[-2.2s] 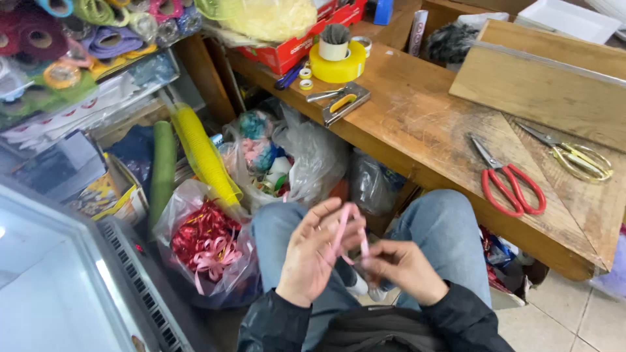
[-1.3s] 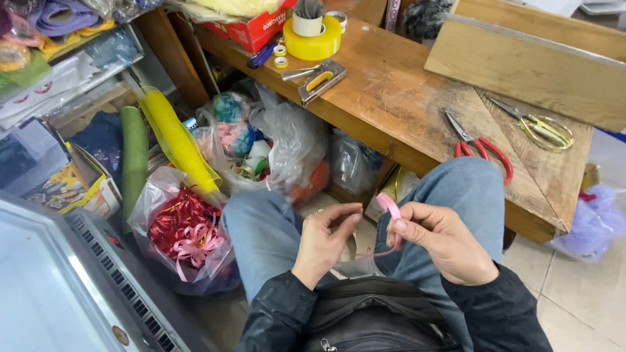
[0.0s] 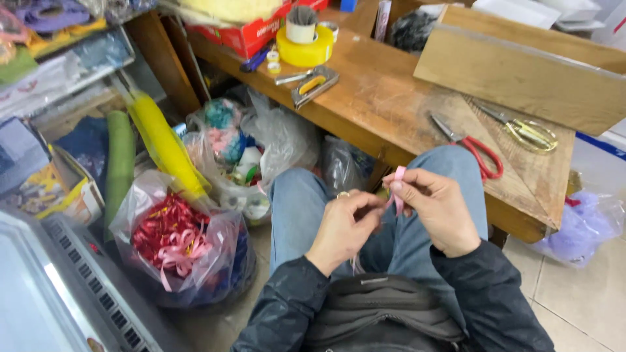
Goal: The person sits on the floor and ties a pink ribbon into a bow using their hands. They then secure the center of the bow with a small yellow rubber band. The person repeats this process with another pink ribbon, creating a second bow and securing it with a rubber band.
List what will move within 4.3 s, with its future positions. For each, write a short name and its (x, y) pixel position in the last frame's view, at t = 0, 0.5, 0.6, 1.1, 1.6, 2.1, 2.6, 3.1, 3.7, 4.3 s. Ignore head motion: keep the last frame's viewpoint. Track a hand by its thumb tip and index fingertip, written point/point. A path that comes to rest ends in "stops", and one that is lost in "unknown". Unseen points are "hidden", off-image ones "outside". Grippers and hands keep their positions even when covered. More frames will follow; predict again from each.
pink ribbon: (397, 188) (371, 181) (370, 189) (388, 185) (384, 185) (373, 189) (381, 194) (378, 204) (377, 209) (373, 201)
left hand: (383, 212)/(386, 204) (338, 192)/(344, 187) (326, 187)/(332, 187) (373, 209)/(376, 200) (380, 214)/(378, 202) (373, 203)/(376, 206) (375, 209)/(376, 208) (379, 211)/(378, 216) (384, 217)/(384, 216) (371, 219)/(373, 219)
right hand: (394, 183)/(389, 181) (389, 177)/(384, 188) (408, 188)/(406, 202) (396, 197)/(394, 193) (382, 184)/(381, 183) (384, 202)/(380, 193) (381, 205)/(378, 207) (390, 210)/(381, 209) (381, 213)/(376, 212) (377, 217)/(372, 213)

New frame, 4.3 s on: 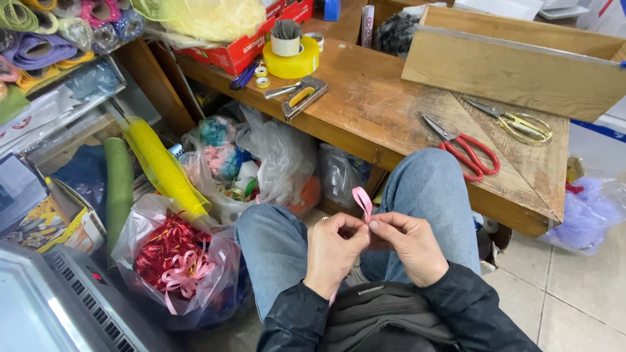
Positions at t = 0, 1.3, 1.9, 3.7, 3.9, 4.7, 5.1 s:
pink ribbon: (366, 210) (388, 207) (369, 227) (400, 184) (413, 183) (396, 224) (396, 221)
left hand: (365, 229)/(367, 230) (339, 219)/(353, 224) (347, 220)/(349, 212) (288, 178)/(289, 144) (308, 189)/(319, 143) (393, 205)/(396, 197) (385, 199)/(390, 191)
right hand: (371, 226)/(366, 223) (394, 201)/(391, 213) (368, 228)/(369, 233) (532, 152)/(504, 155) (468, 184)/(466, 167) (421, 222)/(414, 216) (414, 218)/(406, 214)

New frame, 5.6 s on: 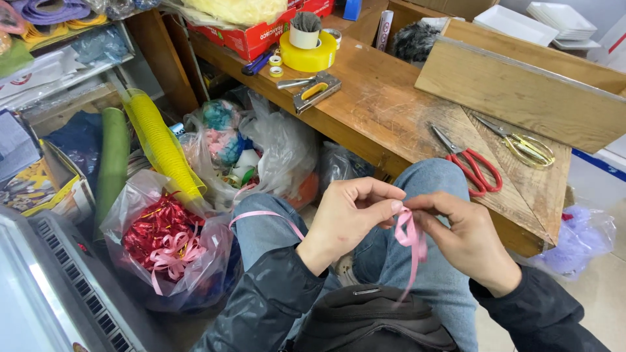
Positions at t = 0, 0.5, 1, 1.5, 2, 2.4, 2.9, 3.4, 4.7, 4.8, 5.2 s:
pink ribbon: (409, 230) (433, 204) (401, 204) (387, 210) (380, 213) (379, 215) (407, 204) (437, 219) (388, 225) (383, 226) (377, 226)
left hand: (401, 206)/(403, 195) (347, 200)/(361, 194) (350, 205)/(356, 200) (364, 223)/(367, 197) (375, 229)/(372, 198) (373, 228)/(371, 198) (333, 210)/(332, 195) (310, 221)/(326, 226) (357, 225)/(359, 197) (357, 228)/(360, 199) (365, 232)/(365, 200)
right hand: (417, 213)/(405, 203) (438, 197)/(432, 194) (396, 210)/(389, 204) (381, 213)/(376, 207) (371, 217)/(367, 210) (368, 216)/(365, 207) (399, 204)/(404, 195) (435, 215)/(442, 209) (373, 218)/(374, 211) (369, 219)/(370, 211) (362, 225)/(361, 217)

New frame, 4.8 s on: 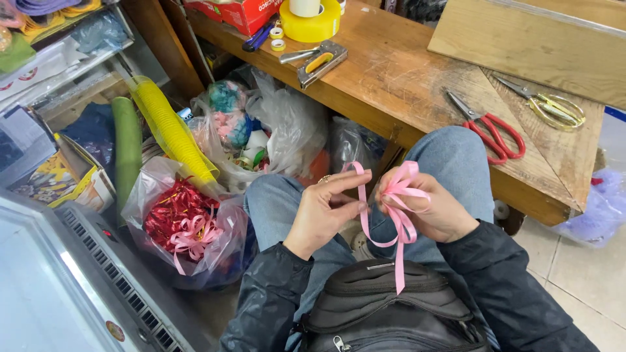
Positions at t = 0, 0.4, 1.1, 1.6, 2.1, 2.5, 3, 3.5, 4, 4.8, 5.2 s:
pink ribbon: (393, 202) (387, 202) (384, 206) (435, 179) (473, 142) (453, 172) (396, 197) (391, 200) (391, 188) (438, 207) (446, 206)
left hand: (367, 206)/(368, 176) (374, 210)/(374, 176) (370, 208)/(366, 173) (371, 187)/(369, 153) (370, 152)/(383, 141) (366, 147)/(380, 128) (375, 211)/(372, 180) (378, 215)/(373, 182) (363, 202)/(355, 172) (343, 190)/(351, 189) (358, 147)/(357, 133)
right hand: (379, 196)/(379, 187) (371, 202)/(370, 194) (375, 201)/(373, 195) (470, 165)/(444, 164) (518, 116)/(503, 115) (444, 175)/(441, 175) (386, 198)/(378, 189) (376, 200)/(366, 193) (386, 190)/(386, 171) (434, 201)/(433, 192) (438, 205)/(450, 204)

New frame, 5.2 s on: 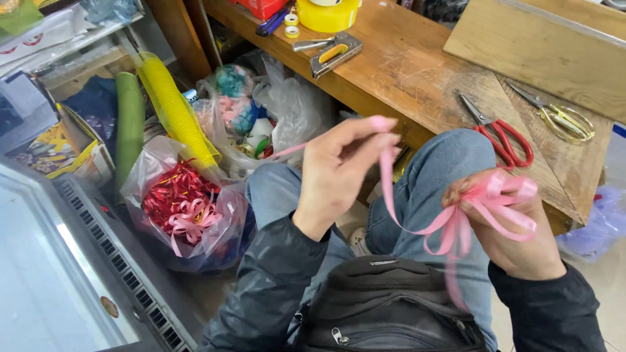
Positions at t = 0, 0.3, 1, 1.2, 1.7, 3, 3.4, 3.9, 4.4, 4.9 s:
pink ribbon: (469, 205) (447, 203) (402, 207) (402, 209) (399, 207) (575, 150) (507, 176) (406, 195) (398, 197) (390, 199)
left hand: (384, 139)/(384, 125) (389, 164)/(384, 161) (385, 208)/(388, 180) (384, 208)/(388, 179) (383, 207)/(387, 179) (413, 199)/(422, 174) (387, 135)/(389, 136) (352, 184)/(361, 183) (370, 209)/(375, 186) (377, 217)/(377, 185)
right hand: (458, 204)/(471, 204) (433, 200)/(435, 192) (385, 201)/(383, 195) (386, 202)/(384, 197) (386, 205)/(384, 199) outside/(621, 112) (494, 171)/(493, 159) (392, 192)/(388, 185) (384, 201)/(379, 192) (377, 203)/(366, 191)

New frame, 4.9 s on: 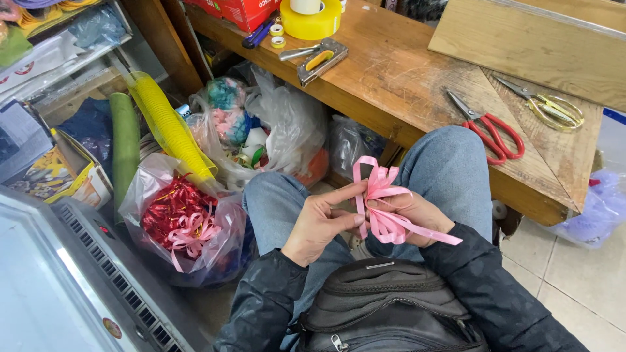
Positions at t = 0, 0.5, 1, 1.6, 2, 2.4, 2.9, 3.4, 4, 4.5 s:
pink ribbon: (379, 200) (377, 203) (399, 181) (404, 202) (408, 211) (413, 216) (395, 213) (391, 215) stops
left hand: (367, 220)/(365, 188) (367, 223)/(364, 187) (336, 204)/(330, 180) (337, 190)/(348, 187) (334, 167)/(323, 158) (349, 186)/(351, 168) (367, 224)/(364, 186) (368, 227)/(365, 189) (369, 229)/(365, 191) (361, 221)/(355, 183)
right hand: (367, 206)/(356, 194) (363, 201)/(356, 198) (393, 186)/(396, 167) (394, 193)/(402, 185) (400, 206)/(404, 197) (405, 208)/(409, 197) (375, 205)/(376, 197) (370, 209)/(368, 202) (360, 207)/(360, 201) (389, 210)/(374, 202)

